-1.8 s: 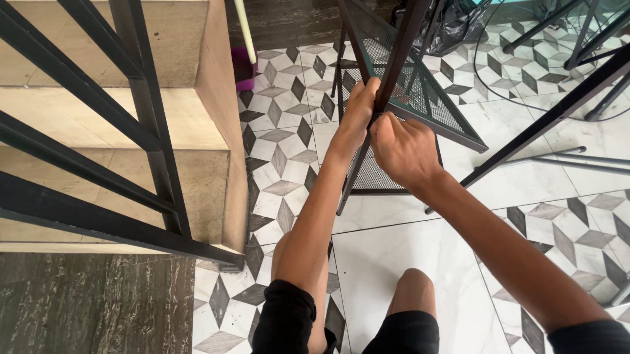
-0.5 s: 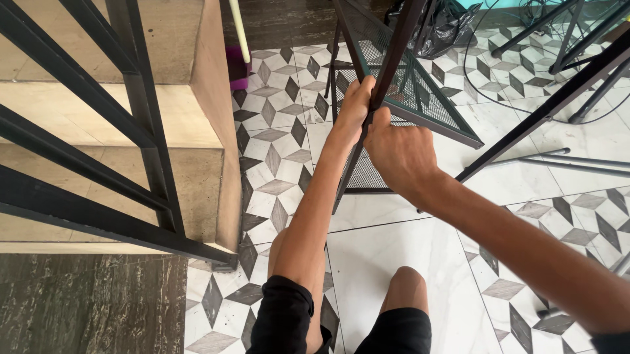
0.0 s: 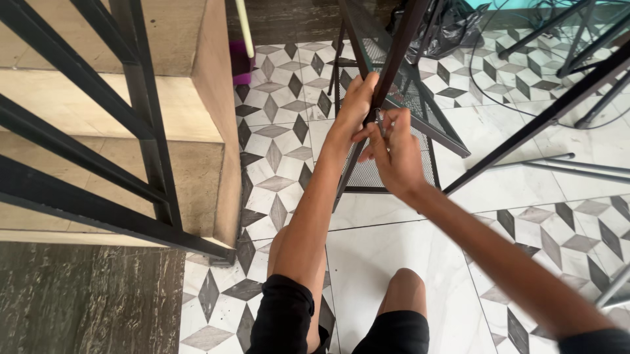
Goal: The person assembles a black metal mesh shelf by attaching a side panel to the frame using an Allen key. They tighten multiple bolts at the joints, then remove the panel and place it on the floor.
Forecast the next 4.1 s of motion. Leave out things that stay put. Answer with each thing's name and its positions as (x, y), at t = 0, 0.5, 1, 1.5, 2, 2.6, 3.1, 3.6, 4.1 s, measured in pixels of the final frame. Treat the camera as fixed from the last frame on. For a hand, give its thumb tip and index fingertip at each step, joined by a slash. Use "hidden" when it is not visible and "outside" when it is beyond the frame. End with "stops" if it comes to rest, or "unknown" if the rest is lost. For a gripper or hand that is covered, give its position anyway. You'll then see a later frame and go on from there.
silver Allen key: (380, 118) (383, 124) (387, 130) (381, 121) stops
right hand: (371, 125)/(383, 125) (381, 132)/(374, 127) (379, 133)/(378, 136) (382, 126)/(380, 129) (382, 127)/(376, 125) (375, 129)/(376, 136) (378, 125)/(368, 120) (376, 127)/(380, 127) (372, 125)/(374, 130)

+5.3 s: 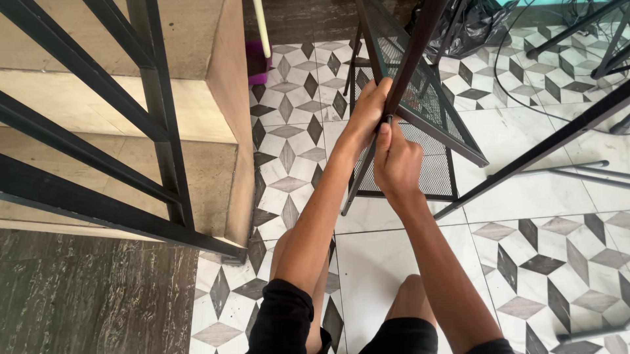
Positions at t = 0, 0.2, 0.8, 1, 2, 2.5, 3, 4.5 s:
right hand: (384, 126)/(383, 123) (381, 129)/(378, 130) (387, 124)/(378, 138) (385, 123)/(384, 123) (383, 134)/(380, 134) (384, 132)/(378, 133) (392, 126)/(383, 122) (384, 129)/(377, 129)

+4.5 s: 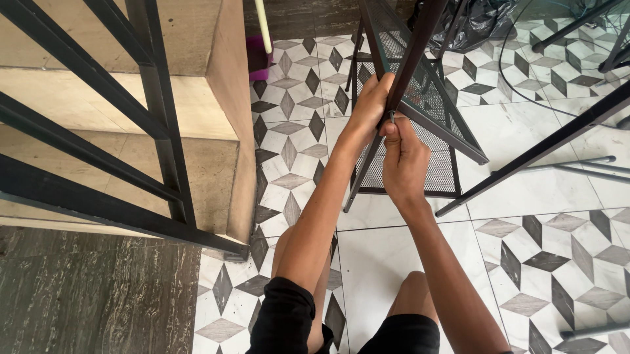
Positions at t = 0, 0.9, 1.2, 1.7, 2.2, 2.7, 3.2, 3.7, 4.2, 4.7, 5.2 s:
silver Allen key: (393, 116) (393, 119) (415, 130) (402, 115) (417, 118) (410, 109) (409, 111) (405, 92) (385, 106) (367, 119) (377, 129)
black mesh shelf panel: (419, 85) (416, 86) (418, 84) (423, 73) (428, 68) (430, 65) (423, 70) (423, 60) (425, 60) (420, 68) (433, 66)
left hand: (392, 75)/(393, 87) (391, 76)/(391, 89) (395, 75)/(398, 87) (392, 70)/(393, 83) (393, 72)/(393, 85) (388, 76)/(387, 92) (385, 76)/(386, 88) (383, 75)/(383, 93) (401, 111)/(388, 98) (384, 77)/(388, 88) (393, 81)/(395, 91)
right hand: (389, 123)/(382, 123) (389, 125)/(398, 131) (403, 117)/(407, 136) (419, 108)/(397, 114) (407, 106)/(401, 120) (395, 103)/(406, 106) (390, 109)/(397, 119) (389, 101)/(393, 108) (394, 131)/(379, 119) (353, 131)/(369, 135) (367, 123)/(380, 120)

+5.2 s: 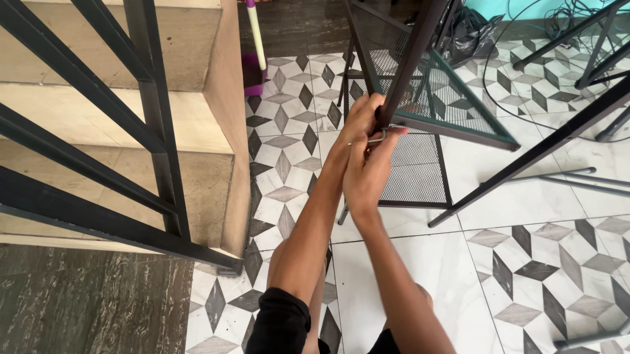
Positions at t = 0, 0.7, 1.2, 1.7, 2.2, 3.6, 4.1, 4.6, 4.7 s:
silver Allen key: (370, 141) (388, 138) (401, 136) (410, 135) hidden (384, 136) (391, 138) (390, 135) (387, 134)
right hand: (361, 135)/(373, 133) (397, 147)/(394, 135) (397, 144)/(421, 151) (399, 128)/(396, 141) (392, 137)/(392, 130) (375, 152)/(391, 148) (388, 147)/(393, 165) (401, 135)/(397, 161) (396, 135)/(388, 147)

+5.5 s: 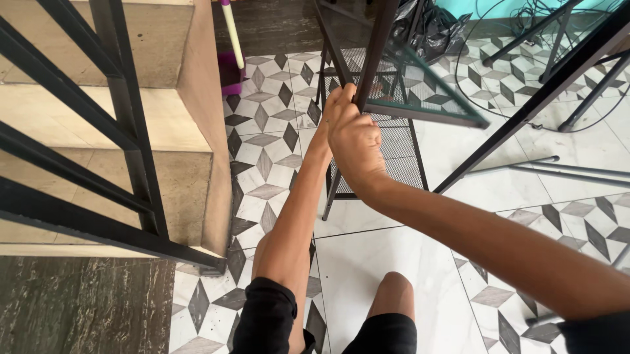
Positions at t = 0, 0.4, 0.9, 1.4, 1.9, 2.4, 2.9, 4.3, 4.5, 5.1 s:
silver Allen key: hidden hidden (349, 130) (360, 132) (369, 130) (381, 132) (376, 136) (388, 139) (392, 138) (402, 134)
black mesh shelf panel: (391, 71) (389, 73) (393, 74) (401, 68) (403, 59) (392, 73) (397, 78) (405, 76) (404, 74) (389, 80)
black metal shelf frame: (362, 112) (360, 113) (365, 113) (366, 119) (366, 121) (367, 119) (369, 121) (382, 119) (381, 117) (366, 121)
left hand: (364, 104)/(357, 105) (377, 114)/(362, 103) (375, 104)/(366, 104) (367, 86)/(371, 102) (365, 91)/(363, 101) (364, 90)/(365, 103) (366, 91)/(366, 106) (383, 86)/(387, 102) (381, 85)/(377, 106) (365, 86)/(367, 100)
right hand: (379, 121)/(361, 118) (360, 135)/(348, 116) (339, 116)/(345, 123) (343, 128)/(340, 140) (367, 149)/(379, 127) (380, 138)/(390, 141) (386, 127)/(371, 132) (394, 128)/(380, 142) (386, 123)/(375, 138) (372, 159)/(372, 150)

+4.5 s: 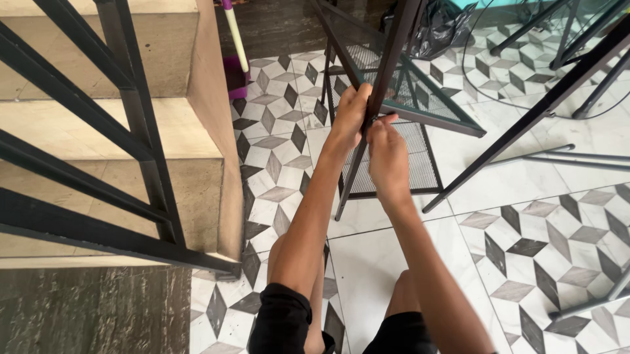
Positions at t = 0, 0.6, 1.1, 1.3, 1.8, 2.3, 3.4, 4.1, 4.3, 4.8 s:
silver Allen key: (385, 136) (394, 132) (402, 129) (406, 117) (399, 115) (395, 116) (393, 111) (394, 117) (394, 119) (395, 123)
black mesh shelf panel: (392, 75) (378, 81) (392, 65) (394, 60) (391, 62) (390, 65) (387, 66) stops
black metal shelf frame: (373, 117) (359, 122) (382, 111) (389, 107) (389, 106) (389, 107) (387, 106) (384, 105) (383, 104) (389, 106)
left hand: (371, 87)/(368, 107) (355, 89)/(358, 102) (378, 81)/(384, 97) (381, 75)/(387, 86) (384, 77)/(391, 92) (383, 79)/(387, 92) (380, 81)/(382, 88) (375, 81)/(375, 91) (374, 80)/(376, 94) (379, 81)/(378, 87)
right hand: (378, 123)/(369, 138) (367, 159)/(367, 150) (402, 136)/(391, 140) (408, 122)/(407, 130) (405, 121)/(406, 137) (404, 118)/(400, 139) (403, 112)/(390, 137) (404, 130)/(402, 106) (405, 126)/(404, 109) (385, 116)/(398, 115)

